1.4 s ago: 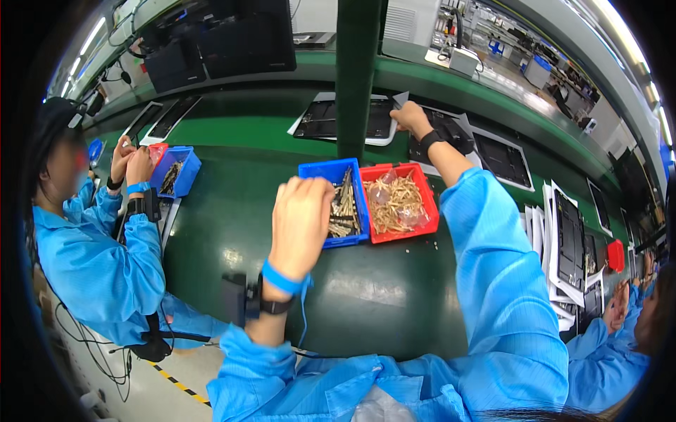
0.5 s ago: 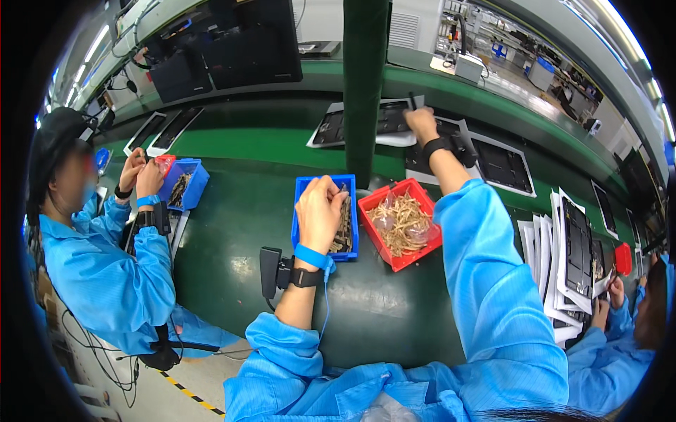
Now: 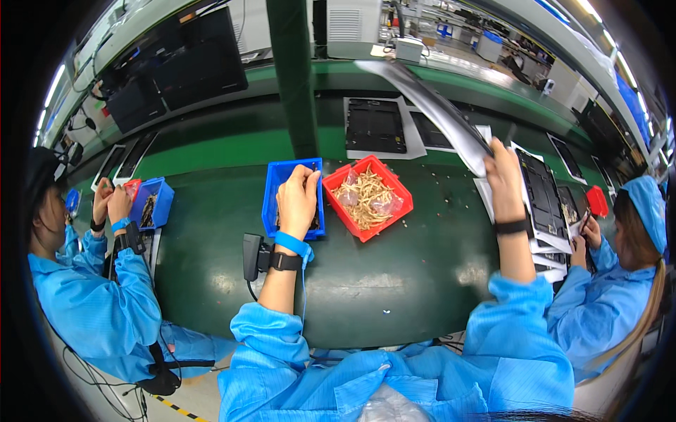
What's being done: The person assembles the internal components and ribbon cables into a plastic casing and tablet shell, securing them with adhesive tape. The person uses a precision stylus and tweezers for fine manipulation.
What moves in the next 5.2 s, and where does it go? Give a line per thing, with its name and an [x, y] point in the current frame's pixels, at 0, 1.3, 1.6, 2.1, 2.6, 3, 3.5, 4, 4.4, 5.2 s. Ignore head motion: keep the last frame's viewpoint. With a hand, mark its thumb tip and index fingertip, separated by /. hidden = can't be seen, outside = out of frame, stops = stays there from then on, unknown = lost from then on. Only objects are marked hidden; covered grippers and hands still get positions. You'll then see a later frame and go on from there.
black tablet shell: [435, 103] [415, 295] stops
white protective sheet: [444, 127] [412, 236] stops
black tweezers: [509, 137] [442, 260] [437, 262] [444, 254] [447, 272] [417, 312] [427, 289] [414, 206] [411, 221] [407, 214]
thin gold and black ribbon cable: hidden [416, 272] [417, 274] [419, 265] [423, 266] [411, 252] [411, 245] [389, 217] [389, 212] [385, 208]
left hand: [316, 171]/[309, 178] [412, 277]/[407, 276] [414, 281]/[404, 278] [409, 275]/[414, 267] [409, 271]/[414, 257] [411, 271]/[408, 266] [401, 261]/[400, 257] [383, 225]/[379, 224] [383, 223]/[378, 225] [386, 223]/[384, 218]
right hand: [490, 137]/[488, 145] [422, 279]/[422, 272] [422, 279]/[422, 271] [420, 271]/[420, 270] [425, 277]/[430, 265] [424, 286]/[423, 276] [429, 267]/[421, 262] [408, 206]/[417, 194] [398, 222]/[393, 210] [388, 217]/[385, 200]

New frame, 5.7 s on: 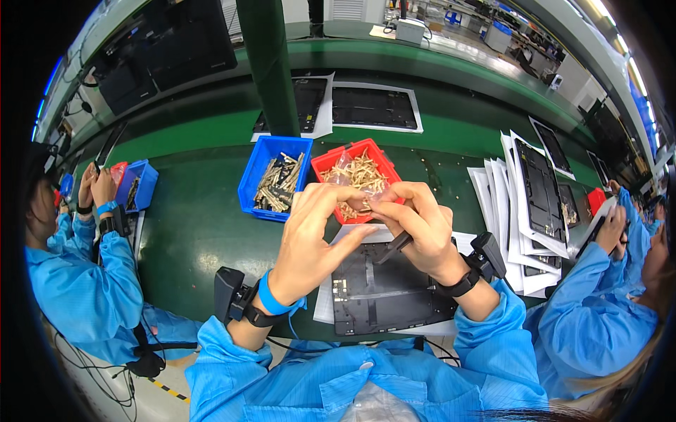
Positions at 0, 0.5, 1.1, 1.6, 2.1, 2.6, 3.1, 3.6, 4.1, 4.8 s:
black tweezers: [395, 247] [392, 238] [398, 245] [398, 250] [406, 226] [393, 238] [401, 243] [401, 187] [394, 268] [402, 287]
thin gold and black ribbon cable: [368, 208] [367, 215] [369, 215] [372, 215] [364, 218] [364, 228] [371, 277] [357, 240] [361, 244] [369, 253]
left hand: [368, 227]/[361, 201] [362, 222]/[358, 216] [360, 226]/[357, 219] [356, 230]/[360, 222] [352, 226]/[350, 221] [351, 236]/[352, 228] [362, 259]/[365, 259] [344, 236]/[346, 235] [350, 247]/[351, 249] [356, 259]/[356, 259]
right hand: [385, 213]/[377, 199] [374, 224]/[371, 209] [373, 224]/[380, 211] [375, 228]/[381, 219] [367, 228]/[371, 216] [368, 241]/[371, 226] [372, 270]/[371, 249] [373, 199]/[380, 185] [375, 283]/[380, 261] [387, 279]/[386, 272]

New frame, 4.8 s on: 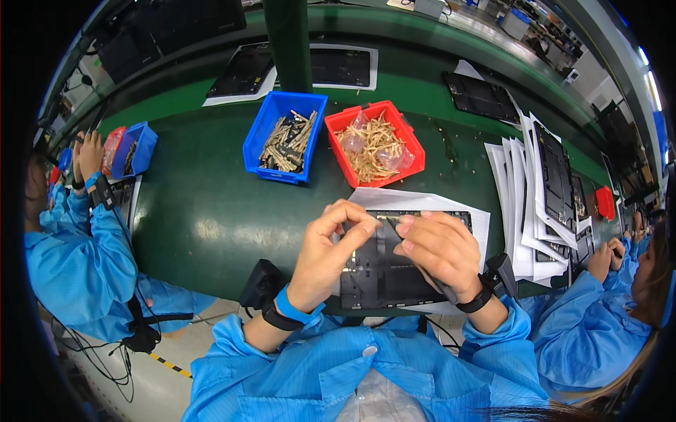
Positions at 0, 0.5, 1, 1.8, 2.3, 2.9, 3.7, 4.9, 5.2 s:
black tweezers: [418, 261] [406, 212] [405, 212] [420, 208] [424, 210] [434, 213] [433, 214] [427, 215] [426, 216]
thin gold and black ribbon cable: [384, 220] [370, 214] [368, 214] [383, 212] [386, 212] [393, 213] stops
left hand: [369, 227]/[369, 226] [358, 249]/[362, 227] stops
right hand: [402, 251]/[403, 242] [383, 219]/[385, 208] [381, 218]/[383, 207] [396, 216]/[398, 205] [399, 217]/[400, 207] [408, 217]/[412, 207] stops

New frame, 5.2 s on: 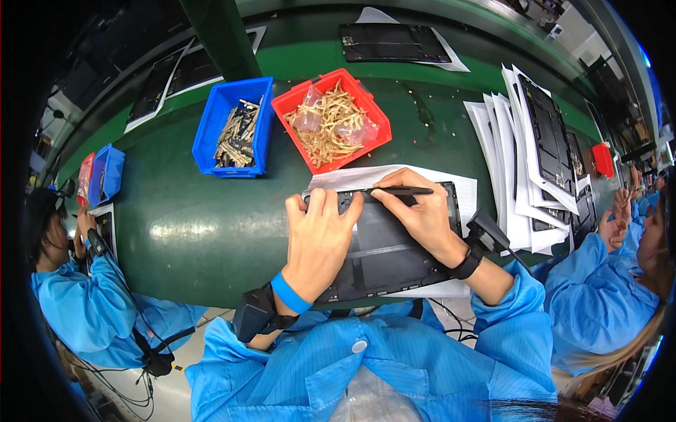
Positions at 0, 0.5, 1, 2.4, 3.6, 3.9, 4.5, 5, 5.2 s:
black tweezers: [402, 191] [395, 235] [394, 232] [404, 203] [424, 206] [376, 228] [365, 231] [391, 191] [401, 183]
thin gold and black ribbon cable: [365, 192] [374, 192] [375, 191] [368, 193] [383, 192] [356, 196] [346, 194] [359, 190] [359, 190]
left hand: [341, 222]/[357, 195] [359, 190]/[368, 183] [364, 193]/[369, 187] [354, 190]/[353, 186] [364, 190]/[361, 186] [336, 214]/[347, 201] [337, 222]/[340, 197] [331, 198]/[335, 188] [334, 196]/[335, 191]
right hand: [378, 194]/[381, 187] [384, 223]/[382, 218] [383, 223]/[383, 216] [379, 202]/[388, 193] [394, 201]/[400, 190] [391, 217]/[372, 195] [384, 221]/[361, 192] [394, 190]/[380, 172] [416, 182]/[413, 166]

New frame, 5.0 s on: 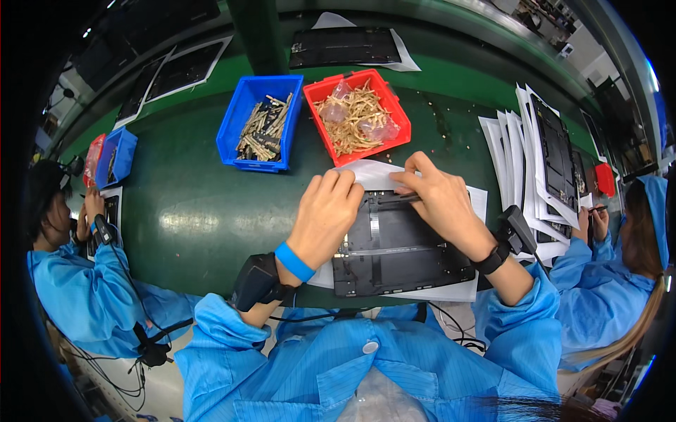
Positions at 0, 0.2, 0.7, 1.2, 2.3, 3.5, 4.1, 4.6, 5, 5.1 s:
black tablet shell: [401, 243] [401, 243] [424, 232] [462, 53] [395, 39] stops
white protective sheet: [378, 175] [378, 175] [428, 147] [457, 90] [450, 53] stops
black tablet shell: [344, 47] [344, 47] [344, 47] [344, 47] [441, 18] [374, 255] stops
white protective sheet: [333, 21] [333, 21] [333, 21] [333, 21] [432, 41] [344, 197] stops
black tweezers: [407, 197] [415, 190] [474, 208] [495, 43] hidden [296, 89] [303, 86] [358, 85] [400, 156] [426, 153]
thin gold and black ribbon cable: hidden hidden hidden hidden [267, 128] [248, 127] [273, 112] [295, 108] [338, 158] [347, 183]
left hand: [349, 199]/[355, 189] [352, 198]/[354, 193] [358, 143]/[364, 134] [280, 131]/[280, 125] [269, 120]/[262, 119] [239, 116]/[235, 118] [264, 109]/[267, 112] [291, 132]/[279, 113] [323, 151]/[328, 141] [345, 171]/[349, 171]
right hand: [409, 196]/[398, 178] [430, 191]/[428, 175] [480, 217]/[476, 191] [489, 52]/[493, 45] [509, 81]/[502, 77] [270, 117]/[281, 110] [271, 112]/[280, 115] [309, 97]/[313, 101] [356, 165]/[349, 160] [375, 164]/[375, 157]

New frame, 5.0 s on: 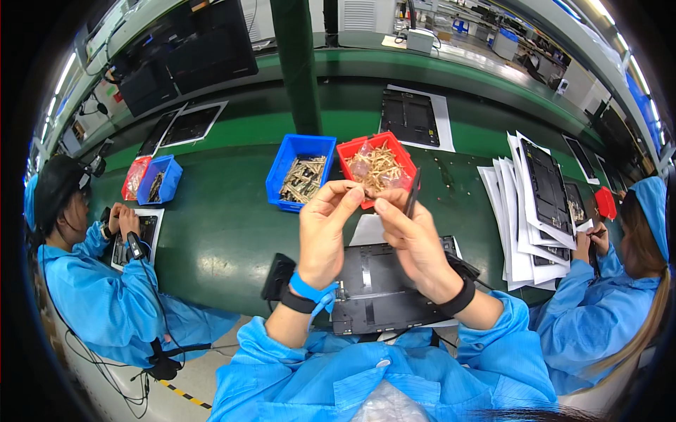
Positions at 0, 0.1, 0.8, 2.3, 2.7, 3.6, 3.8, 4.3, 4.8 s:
black tweezers: [412, 194] [431, 191] [409, 214] [393, 272] [412, 252] [398, 167] [410, 194] [411, 211] [397, 164]
thin gold and black ribbon cable: [369, 196] [374, 215] [395, 224] [390, 208] [391, 214] [383, 196] [378, 198] [389, 207] [379, 197]
left hand: [358, 191]/[361, 184] [373, 206]/[375, 207] [386, 237]/[385, 232] [390, 229]/[386, 226] [385, 230]/[383, 223] [379, 208]/[378, 211] [372, 207]/[372, 213] [382, 217]/[382, 221] [378, 208]/[380, 211]
right hand: [382, 201]/[376, 199] [395, 201]/[394, 197] [402, 232]/[401, 223] [408, 246]/[399, 231] [411, 236]/[409, 226] [407, 171]/[405, 153] [397, 197]/[389, 180] [396, 220]/[396, 208] [392, 167]/[388, 151]

